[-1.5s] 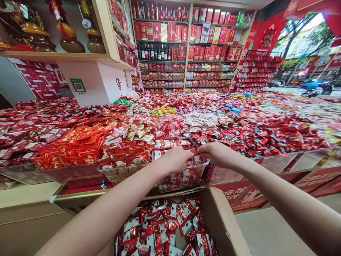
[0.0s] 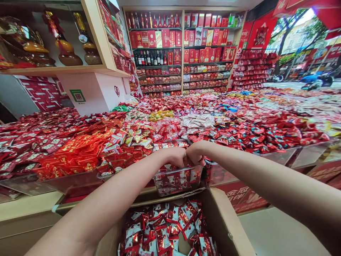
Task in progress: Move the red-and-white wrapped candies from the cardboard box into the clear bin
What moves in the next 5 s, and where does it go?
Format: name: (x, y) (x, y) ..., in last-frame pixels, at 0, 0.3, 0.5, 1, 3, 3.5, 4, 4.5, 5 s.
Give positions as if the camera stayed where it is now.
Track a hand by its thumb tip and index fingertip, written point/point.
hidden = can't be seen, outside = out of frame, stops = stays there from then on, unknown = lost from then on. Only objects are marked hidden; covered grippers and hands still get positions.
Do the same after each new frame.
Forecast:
left hand: (182, 167)/(184, 169) (181, 168)/(184, 171) (182, 167)/(183, 169) (176, 152)/(178, 155) (174, 148)/(175, 151) (181, 164)/(184, 166) (187, 170)/(185, 168) (187, 166)/(184, 165) (188, 165)/(186, 164)
right hand: (193, 169)/(198, 167) (191, 172)/(196, 169) (193, 171)/(197, 169) (196, 176)/(200, 168) (193, 174)/(195, 170) (193, 172)/(194, 170) (199, 167)/(199, 170) stops

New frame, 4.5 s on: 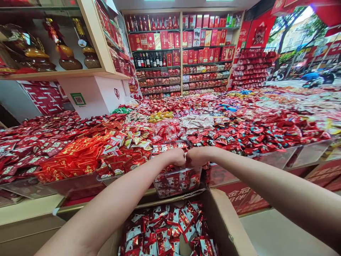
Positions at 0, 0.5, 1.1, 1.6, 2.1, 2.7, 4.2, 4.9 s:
red-and-white wrapped candy: (185, 156) (185, 155) (184, 155) (174, 144) (175, 146) (172, 150) (185, 157) (184, 160)
left hand: (186, 167)/(183, 166) (188, 167)/(185, 166) (180, 156)/(179, 154) (169, 142)/(166, 143) (172, 145)/(170, 144) (170, 149)/(167, 149) (174, 169)/(175, 168) (173, 167)/(172, 166)
right hand: (195, 166)/(195, 169) (196, 167)/(197, 168) (193, 157)/(192, 159) (177, 171)/(187, 179) (172, 168)/(189, 181) (186, 165)/(188, 168) (193, 149)/(186, 148) (193, 153)/(189, 153)

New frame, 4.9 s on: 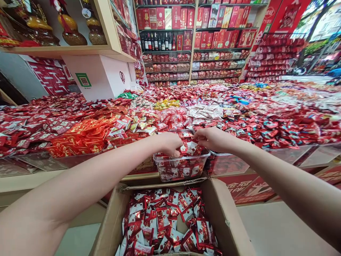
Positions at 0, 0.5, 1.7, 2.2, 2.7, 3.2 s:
left hand: (178, 154)/(176, 153) (177, 149)/(178, 150) (172, 151)/(175, 152) (172, 150)/(175, 152) (173, 152)/(175, 155) (173, 159)/(174, 160)
right hand: (199, 142)/(195, 141) (199, 146)/(195, 147) (172, 156)/(181, 174) (175, 157)/(178, 173) (178, 169)/(184, 171) (189, 152)/(188, 151)

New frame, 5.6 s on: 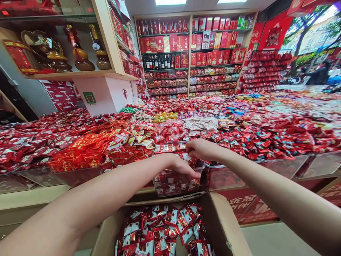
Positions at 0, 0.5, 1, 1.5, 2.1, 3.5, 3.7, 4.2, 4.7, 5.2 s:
left hand: (202, 178)/(189, 186) (196, 177)/(188, 188) (180, 171)/(183, 175) (174, 178)/(176, 178) (179, 173)/(177, 174) (162, 172)/(162, 172) (163, 173)/(162, 174) (167, 174)/(167, 175) (169, 174)/(169, 176) (160, 178)/(167, 179)
right hand: (193, 155)/(189, 155) (186, 165)/(181, 167) (187, 169)/(183, 168) (185, 170)/(183, 170) (186, 171)/(182, 171) (178, 174)/(176, 176) (180, 172)/(178, 175) (181, 172)/(179, 175) (187, 171)/(183, 175) (179, 168)/(178, 170)

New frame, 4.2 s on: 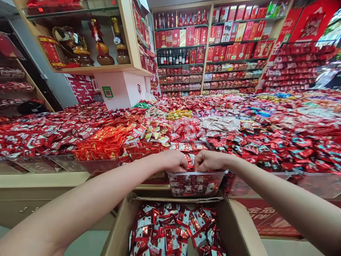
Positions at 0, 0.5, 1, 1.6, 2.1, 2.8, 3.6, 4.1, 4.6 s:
red-and-white wrapped candy: hidden hidden hidden (185, 149) (194, 143) (202, 160) (199, 162) (195, 162) hidden
left hand: (185, 173)/(185, 173) (188, 173)/(186, 175) (179, 176)/(185, 178) (182, 155)/(186, 149) (201, 153)/(200, 136) (190, 178)/(192, 175) (190, 171)/(190, 174) (178, 172)/(183, 173) (179, 172)/(182, 175)
right hand: (200, 172)/(197, 175) (206, 172)/(201, 175) (198, 168)/(196, 169) (192, 160)/(188, 161) (198, 152)/(199, 153) (216, 161)/(212, 162) (217, 169)/(214, 171) (216, 169)/(212, 170) (196, 173)/(190, 175)

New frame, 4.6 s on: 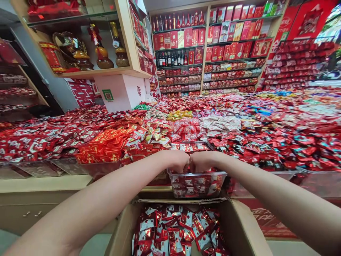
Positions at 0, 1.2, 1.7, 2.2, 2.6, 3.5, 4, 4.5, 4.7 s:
left hand: (180, 173)/(183, 176) (188, 187)/(190, 185) (189, 178)/(192, 180) (187, 179)/(189, 180) (181, 170)/(189, 174) unknown
right hand: (198, 174)/(192, 176) (205, 174)/(201, 177) (205, 172)/(201, 175) (205, 173)/(203, 178) (206, 165)/(199, 167) (185, 169)/(182, 160) (187, 177)/(187, 181) unknown

